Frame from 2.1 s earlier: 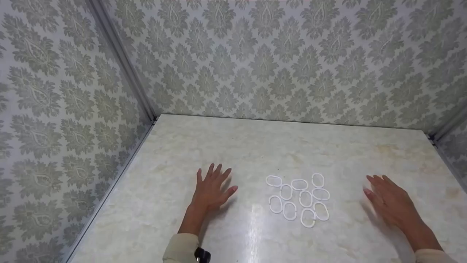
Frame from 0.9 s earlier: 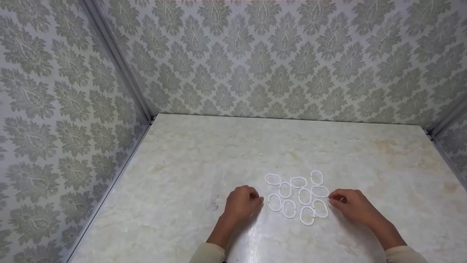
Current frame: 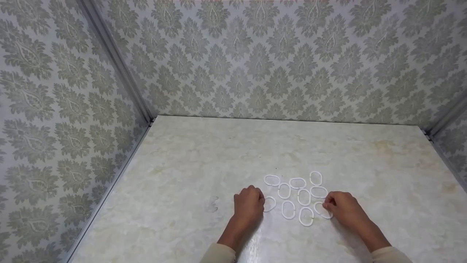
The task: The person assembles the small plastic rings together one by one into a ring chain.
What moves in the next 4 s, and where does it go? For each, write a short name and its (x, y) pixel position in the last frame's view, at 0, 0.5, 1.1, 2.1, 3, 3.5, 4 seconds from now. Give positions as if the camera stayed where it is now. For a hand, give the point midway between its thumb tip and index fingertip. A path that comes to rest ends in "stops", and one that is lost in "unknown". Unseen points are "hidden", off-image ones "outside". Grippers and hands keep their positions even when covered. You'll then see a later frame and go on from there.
white plastic ring: (268, 204) (265, 199) (268, 195) (282, 198) (285, 200) (282, 200) (278, 212)
white plastic ring: (323, 210) (325, 208) (321, 199) (301, 195) (293, 197) (296, 197) (292, 207)
left hand: (258, 199) (255, 194) (262, 189) (275, 196) (277, 196) (277, 193) (280, 202)
right hand: (320, 204) (322, 202) (317, 191) (298, 189) (290, 190) (291, 189) (286, 198)

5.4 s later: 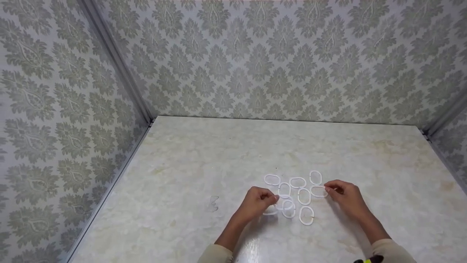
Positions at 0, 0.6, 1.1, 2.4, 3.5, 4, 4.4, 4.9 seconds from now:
white plastic ring: (271, 210) (271, 209) (273, 210) (272, 206) (261, 217) (260, 218) stops
white plastic ring: (285, 204) (285, 203) (287, 202) (284, 195) (283, 193) (284, 193) (280, 196) (270, 210)
white plastic ring: (319, 191) (319, 191) (320, 194) (306, 189) (293, 198) (292, 199) (293, 197) (285, 206)
left hand: (273, 198) (273, 198) (276, 198) (274, 193) (276, 189) (275, 189) (271, 194) (264, 203)
right hand: (319, 185) (316, 185) (316, 187) (305, 185) (292, 192) (290, 194) (291, 191) (281, 197)

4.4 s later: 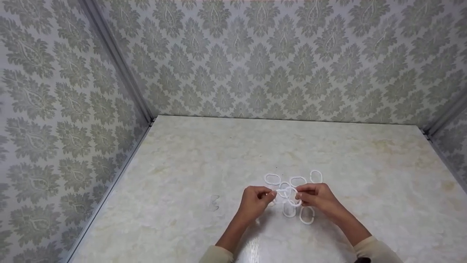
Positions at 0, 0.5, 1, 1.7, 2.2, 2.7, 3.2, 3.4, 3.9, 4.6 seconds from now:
white plastic ring: (258, 218) (258, 217) (256, 218) (264, 224) (263, 223) (267, 223) stops
white plastic ring: (280, 196) (271, 209) (266, 211) (275, 219) (270, 218) (270, 217) (270, 210) stops
white plastic ring: (293, 197) (285, 205) (277, 209) (277, 208) (275, 206) (272, 196) stops
white plastic ring: (289, 209) (289, 209) (289, 209) (289, 209) (289, 209) (289, 209) (286, 208) (286, 206) (287, 200) (287, 199)
left hand: (271, 193) (264, 203) (258, 201) (269, 202) (266, 201) (263, 198) stops
right hand: (291, 191) (282, 196) (274, 200) (273, 200) (288, 191) (286, 201) (282, 207) (281, 206) (284, 196) (279, 198)

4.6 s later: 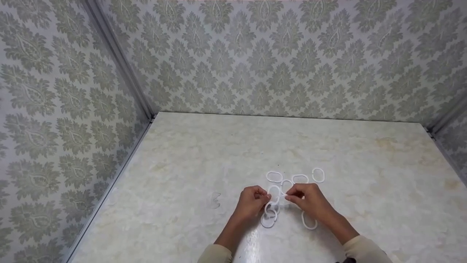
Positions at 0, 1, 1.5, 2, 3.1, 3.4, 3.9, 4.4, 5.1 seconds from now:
white plastic ring: (269, 220) (269, 220) (271, 223) (273, 226) stops
white plastic ring: (271, 210) (272, 212) (274, 218) (277, 224) stops
white plastic ring: (274, 194) (272, 196) (273, 204) (280, 212) stops
white plastic ring: (289, 197) (285, 199) (276, 199) (285, 199) (281, 197) stops
left hand: (266, 195) (264, 198) (264, 199) (271, 208) (270, 197) stops
right hand: (281, 195) (277, 198) (276, 194) (281, 192) (280, 189) (287, 181) (278, 174) (274, 171) (275, 171)

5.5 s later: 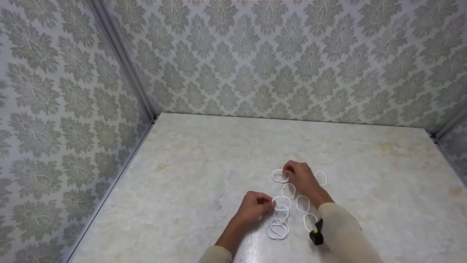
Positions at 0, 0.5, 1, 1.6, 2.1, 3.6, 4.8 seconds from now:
white plastic ring: (280, 176) (281, 175) (280, 185) (281, 193) (286, 193) (285, 195) (283, 197)
right hand: (279, 170) (279, 170) (279, 179) (280, 185) (283, 185) (281, 190) (313, 176)

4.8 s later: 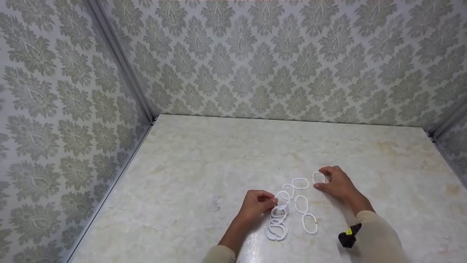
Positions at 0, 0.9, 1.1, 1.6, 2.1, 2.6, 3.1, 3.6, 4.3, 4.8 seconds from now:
white plastic ring: (319, 179) (318, 180) (316, 185) (304, 184) (297, 189) (293, 194) (287, 199) (288, 194) (285, 191) (282, 192)
right hand: (311, 176) (315, 173) (313, 175) (303, 176) (296, 181) (292, 186) (287, 191) (287, 186) (284, 188) (282, 189)

